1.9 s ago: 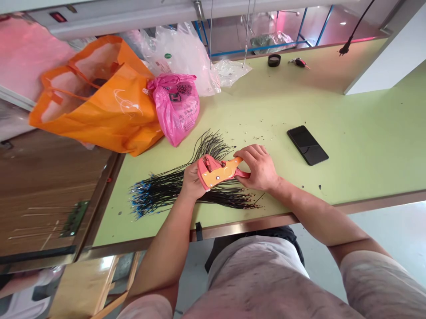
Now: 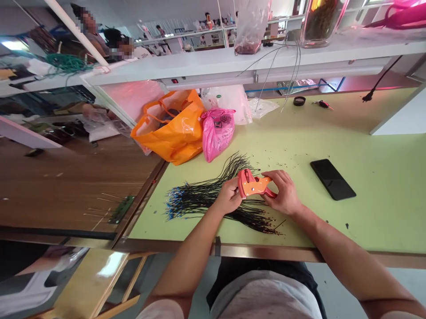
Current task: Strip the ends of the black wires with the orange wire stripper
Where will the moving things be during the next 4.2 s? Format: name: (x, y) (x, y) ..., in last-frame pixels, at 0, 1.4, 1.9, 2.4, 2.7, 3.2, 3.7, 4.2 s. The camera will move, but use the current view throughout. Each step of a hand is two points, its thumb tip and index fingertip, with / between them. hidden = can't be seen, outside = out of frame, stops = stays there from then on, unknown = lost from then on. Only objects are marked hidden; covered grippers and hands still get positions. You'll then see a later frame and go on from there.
orange wire stripper: (256, 185) (247, 187) stops
right hand: (261, 190)/(261, 176) (258, 192)/(257, 177) (258, 190)/(258, 176) (257, 189)/(258, 179) (255, 189)/(260, 182) (256, 189)/(259, 181) (256, 191)/(258, 173) (251, 195)/(259, 177)

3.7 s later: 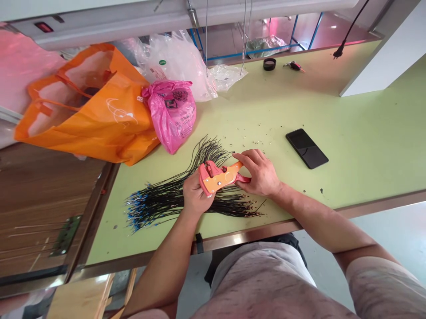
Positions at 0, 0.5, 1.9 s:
orange wire stripper: (221, 178) (220, 178) (227, 167)
left hand: (226, 181)/(218, 181) (222, 178)/(219, 179) (223, 169)/(222, 174)
right hand: (232, 177)/(231, 157) (226, 183)/(233, 161) (236, 174)/(231, 153)

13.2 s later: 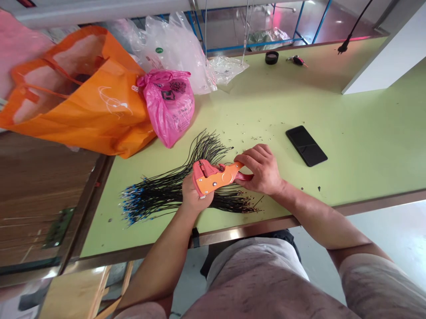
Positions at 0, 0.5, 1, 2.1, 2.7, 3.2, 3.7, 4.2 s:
orange wire stripper: (217, 179) (227, 161) (244, 140) (245, 134) (244, 133) (231, 147) stops
single black wire: hidden (206, 180) (217, 169) hidden hidden hidden hidden hidden
left hand: (216, 178)/(216, 174) (218, 173)/(219, 173) (217, 174)/(222, 164) (221, 167)/(223, 164) (221, 163)/(221, 163) (220, 163)/(219, 162) (224, 166)/(224, 166) (224, 166)/(224, 166)
right hand: (229, 172)/(233, 163) (230, 169)/(237, 151) (235, 158)/(241, 150) (238, 154)/(243, 146) (238, 153)/(242, 144) (232, 165)/(233, 156) (234, 169)/(234, 158) (233, 168)/(236, 161)

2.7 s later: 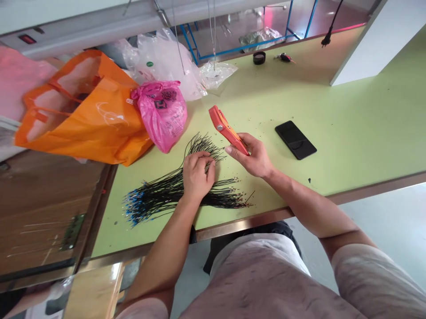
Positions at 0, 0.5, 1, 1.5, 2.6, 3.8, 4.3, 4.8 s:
orange wire stripper: (228, 132) (220, 146) (220, 149) (221, 147) (216, 158) (207, 176) (206, 177) (206, 179)
single black wire: hidden (209, 164) (213, 165) (214, 166) (193, 165) hidden hidden hidden
left hand: (214, 162)/(213, 163) (211, 162)/(211, 162) (214, 165)/(216, 165) (215, 165)/(216, 166) (200, 161)/(200, 165) (192, 170)/(203, 167) (191, 173)/(202, 172) (196, 176)/(203, 174)
right hand: (222, 151)/(229, 143) (222, 164)/(224, 155) (224, 167)/(224, 157) (223, 166)/(226, 159) (225, 168)/(225, 156) (223, 170)/(217, 158) stops

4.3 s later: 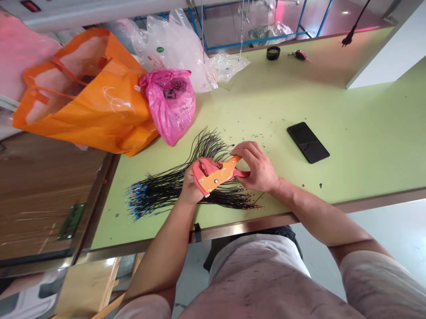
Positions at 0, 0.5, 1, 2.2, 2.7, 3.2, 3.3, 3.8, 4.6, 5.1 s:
left hand: (204, 170)/(212, 169) (209, 174)/(213, 172) (210, 175)/(214, 170) (212, 182)/(218, 172) (216, 185)/(219, 172) (214, 181)/(217, 168) (213, 178)/(216, 168) (213, 178)/(217, 169) (212, 179)/(216, 169) (210, 162)/(211, 168)
right hand: (233, 169)/(228, 157) (231, 169)/(228, 158) (226, 173)/(228, 157) (227, 174)/(230, 158) (229, 173)/(235, 165) (228, 172)/(231, 157) stops

